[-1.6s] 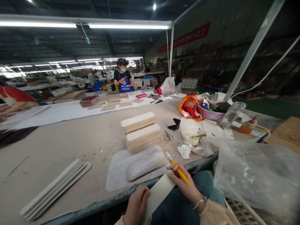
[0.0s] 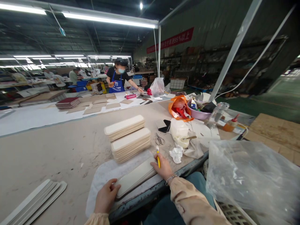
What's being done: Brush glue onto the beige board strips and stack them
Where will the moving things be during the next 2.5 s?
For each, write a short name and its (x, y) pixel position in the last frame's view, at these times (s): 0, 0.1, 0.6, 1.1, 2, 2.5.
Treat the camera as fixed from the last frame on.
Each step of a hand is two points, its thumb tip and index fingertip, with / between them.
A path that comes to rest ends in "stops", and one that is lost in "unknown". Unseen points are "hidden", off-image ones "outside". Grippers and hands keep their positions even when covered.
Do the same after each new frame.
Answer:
yellow-handled glue brush: (158, 159) (158, 159) (160, 159) (170, 147) (174, 149) (173, 149)
off-white rounded strip: (135, 177) (135, 177) (134, 177) (143, 173) (155, 182) (153, 183)
beige board strip: hidden hidden hidden (144, 177) (159, 190) (156, 191)
left hand: (119, 184)/(117, 182) (118, 184)/(117, 182) (117, 185)/(117, 176) (135, 186)/(134, 188) (154, 218)/(153, 191) (152, 216)/(152, 193)
right hand: (153, 163)/(155, 159) (153, 163)/(155, 159) (153, 162)/(157, 157) (161, 151)/(168, 146) (167, 153)/(173, 149) (165, 152)/(171, 147)

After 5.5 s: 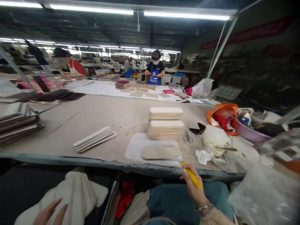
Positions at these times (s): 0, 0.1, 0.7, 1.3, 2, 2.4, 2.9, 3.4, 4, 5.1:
yellow-handled glue brush: (190, 174) (193, 170) (169, 152) (158, 150) (185, 151) (160, 151) (173, 153) (189, 152) (157, 149) (187, 153)
right hand: (183, 171)/(184, 168) (187, 168)/(185, 164) (171, 149)/(166, 151) (157, 146)/(155, 149) (184, 148)/(182, 151) (160, 148)/(157, 151) (171, 151)/(169, 153) (186, 149)/(184, 152) (156, 147)/(154, 150) (185, 150)/(183, 152)

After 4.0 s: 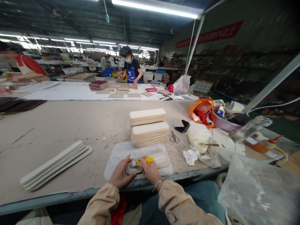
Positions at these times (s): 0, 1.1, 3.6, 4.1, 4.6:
yellow-handled glue brush: (142, 161) (175, 158) hidden hidden (190, 183)
off-white rounded strip: (53, 160) (53, 160) hidden hidden (133, 171)
right hand: (141, 159)/(139, 162) (173, 155)/(171, 158) unknown

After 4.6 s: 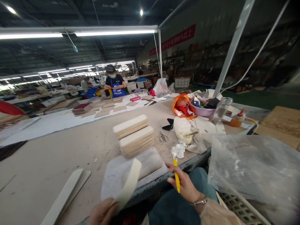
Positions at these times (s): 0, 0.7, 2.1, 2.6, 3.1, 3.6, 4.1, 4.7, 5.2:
yellow-handled glue brush: (177, 175) (162, 156) (161, 153) (162, 148) (163, 146) (163, 147) (167, 141) (169, 141) (166, 139)
off-white rounded strip: (130, 183) (140, 173) (141, 168) (140, 166) (148, 171) (154, 180) (158, 173) (158, 176) (152, 171)
beige board strip: (146, 166) hidden hidden hidden (131, 178) (157, 190) (161, 182) (160, 182) (151, 174)
left hand: (124, 206)/(121, 217) (126, 183)/(123, 182) (125, 178)/(124, 176) (130, 172)/(127, 163) (147, 174)/(145, 180) (151, 178)/(153, 181) (159, 199)/(157, 187) (156, 200)/(156, 189) unknown
right hand: (170, 179)/(170, 173) (156, 159)/(159, 158) (157, 158)/(158, 154) (153, 153)/(159, 149) (152, 150)/(160, 147) (154, 151)/(160, 148) (161, 144)/(167, 141) (162, 145)/(167, 142) (162, 142)/(165, 140)

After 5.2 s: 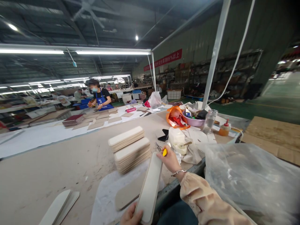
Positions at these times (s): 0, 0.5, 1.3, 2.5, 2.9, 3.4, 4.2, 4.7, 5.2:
yellow-handled glue brush: (163, 151) (153, 134) (159, 140) (133, 183) (153, 171) (138, 182) (161, 169) (142, 181) (143, 183)
off-white rounded strip: (150, 186) (130, 150) (132, 148) stops
beige board strip: (150, 187) (130, 152) hidden hidden hidden hidden hidden hidden hidden
right hand: (159, 154)/(162, 151) (147, 137)/(149, 136) (154, 142)/(155, 142) (131, 180)/(133, 184) (151, 167)/(153, 171) (136, 178)/(138, 182) (157, 167)/(160, 170) (139, 180)/(140, 184) (142, 184)/(140, 186)

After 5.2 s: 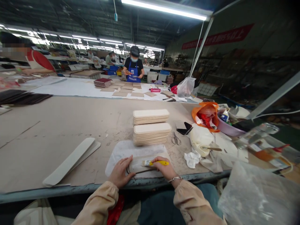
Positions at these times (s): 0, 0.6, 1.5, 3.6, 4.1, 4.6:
yellow-handled glue brush: (156, 163) (150, 166) (179, 158) (187, 174) (188, 174) (190, 173)
off-white rounded strip: (70, 161) (70, 161) (70, 161) (149, 182) (153, 181) (157, 181)
left hand: (133, 173)/(132, 156) (133, 173)/(133, 157) (133, 172)/(133, 157) (137, 192)/(139, 193) unknown
right hand: (155, 164)/(152, 164) (149, 168)/(146, 168) (179, 159)/(175, 158) (184, 176)/(182, 173) unknown

